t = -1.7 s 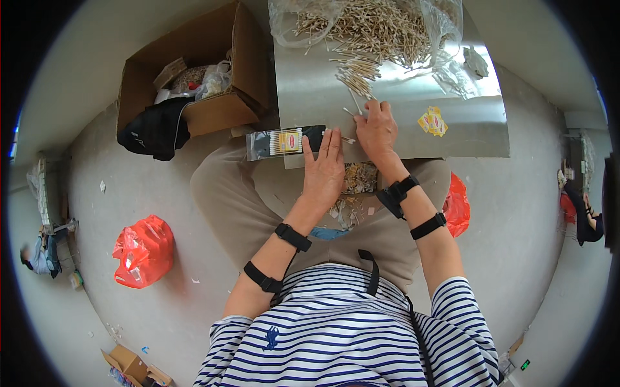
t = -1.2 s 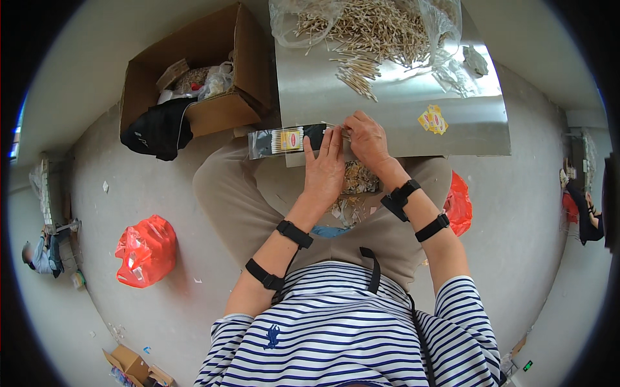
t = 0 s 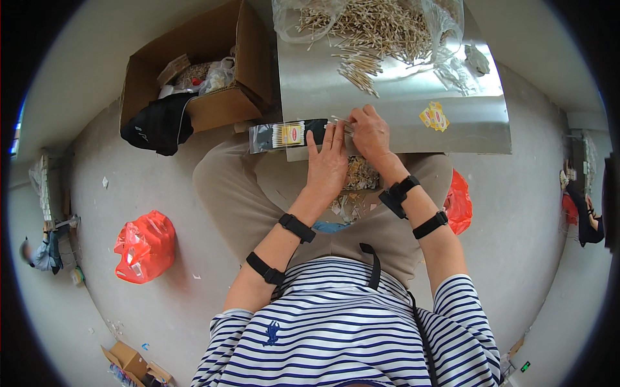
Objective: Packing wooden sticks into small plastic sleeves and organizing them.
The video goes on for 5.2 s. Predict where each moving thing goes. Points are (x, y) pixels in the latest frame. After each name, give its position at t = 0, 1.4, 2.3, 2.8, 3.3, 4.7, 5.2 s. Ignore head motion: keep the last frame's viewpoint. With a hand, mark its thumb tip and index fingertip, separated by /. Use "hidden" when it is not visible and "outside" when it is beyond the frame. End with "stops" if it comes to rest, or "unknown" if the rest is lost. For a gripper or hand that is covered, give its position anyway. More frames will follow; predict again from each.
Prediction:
right hand: (354, 123)/(354, 122) (358, 109)/(358, 101) (356, 122)/(351, 121) (364, 89)/(368, 85) (374, 89)/(376, 89) (367, 92)/(365, 89) (373, 74)/(372, 72)

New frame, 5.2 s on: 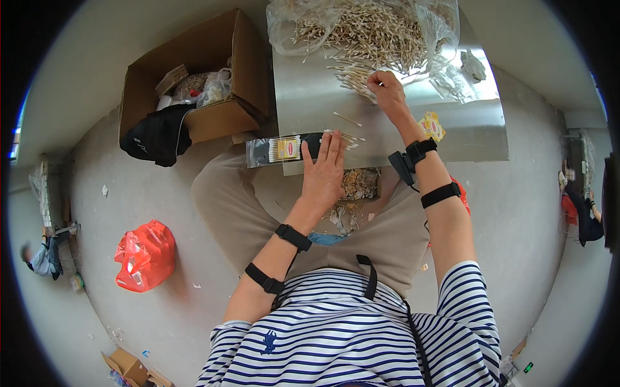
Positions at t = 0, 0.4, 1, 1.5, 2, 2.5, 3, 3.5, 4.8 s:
left hand: (341, 193)/(341, 139) (340, 192)/(342, 139) (340, 192)/(341, 139) (338, 186)/(341, 141) (338, 186)/(342, 140) (339, 191)/(342, 138) (339, 188)/(341, 141) (337, 185)/(340, 141) (337, 179)/(337, 127)
right hand: (370, 85)/(369, 83) (350, 110)/(352, 109) (366, 104)/(366, 102) (366, 108)/(365, 108) (354, 126)/(347, 120) (348, 112)/(349, 108) (370, 118)/(369, 112) (357, 130)/(355, 114) (338, 165)/(346, 122)

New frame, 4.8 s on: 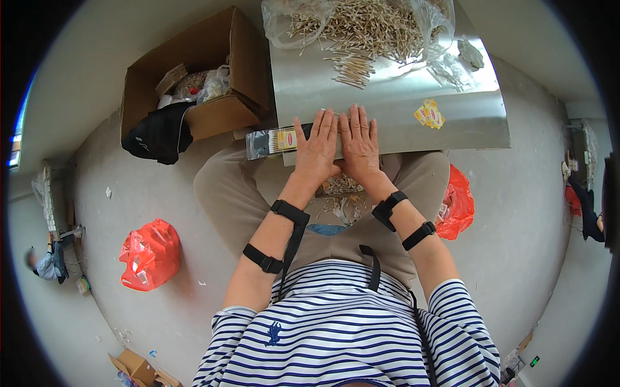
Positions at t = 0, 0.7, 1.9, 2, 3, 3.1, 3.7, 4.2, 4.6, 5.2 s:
small bunch of wooden cotton swabs: (338, 128) (331, 132) (333, 133) (329, 133) (320, 134) stops
left hand: (336, 169)/(334, 118) (332, 178)/(323, 123) (327, 165)/(328, 120) (323, 161)/(327, 118) (323, 182)/(310, 133) (322, 181)/(310, 133) (324, 178)/(313, 127) (323, 183)/(324, 144) (319, 176)/(320, 141) (322, 175)/(316, 139)
right hand: (337, 156)/(343, 113) (336, 160)/(339, 116) (338, 157)/(343, 115) (335, 156)/(339, 115) (328, 164)/(332, 118) stops

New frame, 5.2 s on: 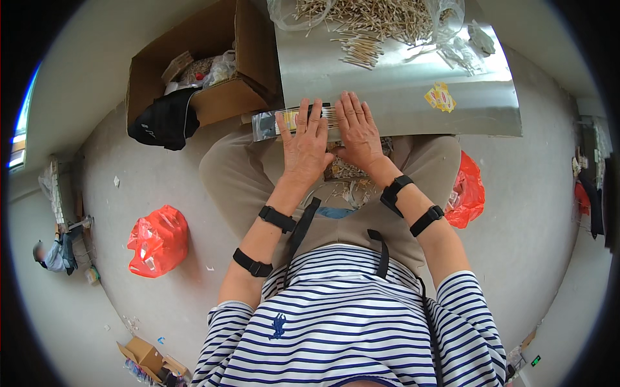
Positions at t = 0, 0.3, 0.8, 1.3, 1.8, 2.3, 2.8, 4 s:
left hand: (331, 157)/(325, 120) (334, 158)/(319, 115) (334, 168)/(322, 117) (332, 159)/(317, 108) (331, 160)/(320, 108) (333, 157)/(326, 104) stops
right hand: (339, 144)/(339, 100) (338, 145)/(339, 99) (336, 146)/(337, 100) (334, 143)/(336, 99) (333, 144)/(336, 100) (340, 144)/(348, 97) (347, 148)/(354, 98) (353, 104)/(358, 98)

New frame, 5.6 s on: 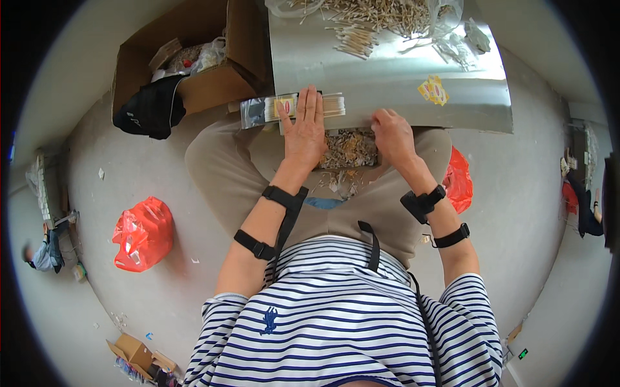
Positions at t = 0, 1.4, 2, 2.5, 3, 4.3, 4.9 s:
small bunch of wooden cotton swabs: (331, 105) (332, 108) (319, 108) (313, 106) stops
left hand: (324, 146)/(318, 94) (321, 138)/(319, 98) (311, 142)/(308, 94) (313, 144)/(308, 94) (280, 100)/(268, 90) (315, 141)/(310, 114) (311, 133)/(310, 109)
right hand: (374, 126)/(373, 121) (346, 119)/(341, 93) (331, 127)/(332, 92) (319, 133)/(325, 90) (316, 138)/(325, 89) (317, 129)/(327, 86) (319, 130)/(327, 87)

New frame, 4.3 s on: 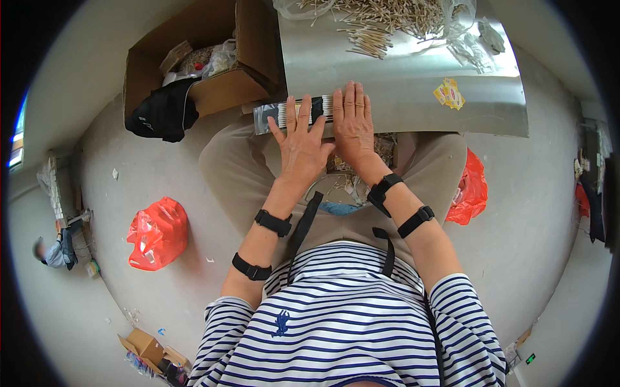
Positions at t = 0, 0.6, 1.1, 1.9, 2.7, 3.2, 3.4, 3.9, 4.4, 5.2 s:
left hand: (329, 146)/(323, 118) (324, 138)/(324, 113) (323, 138)/(325, 115) (313, 125)/(321, 110) (315, 123)/(322, 106) (316, 120)/(323, 102) (319, 133)/(317, 101) (325, 152)/(321, 100) (323, 144)/(318, 113) (323, 143)/(322, 105)

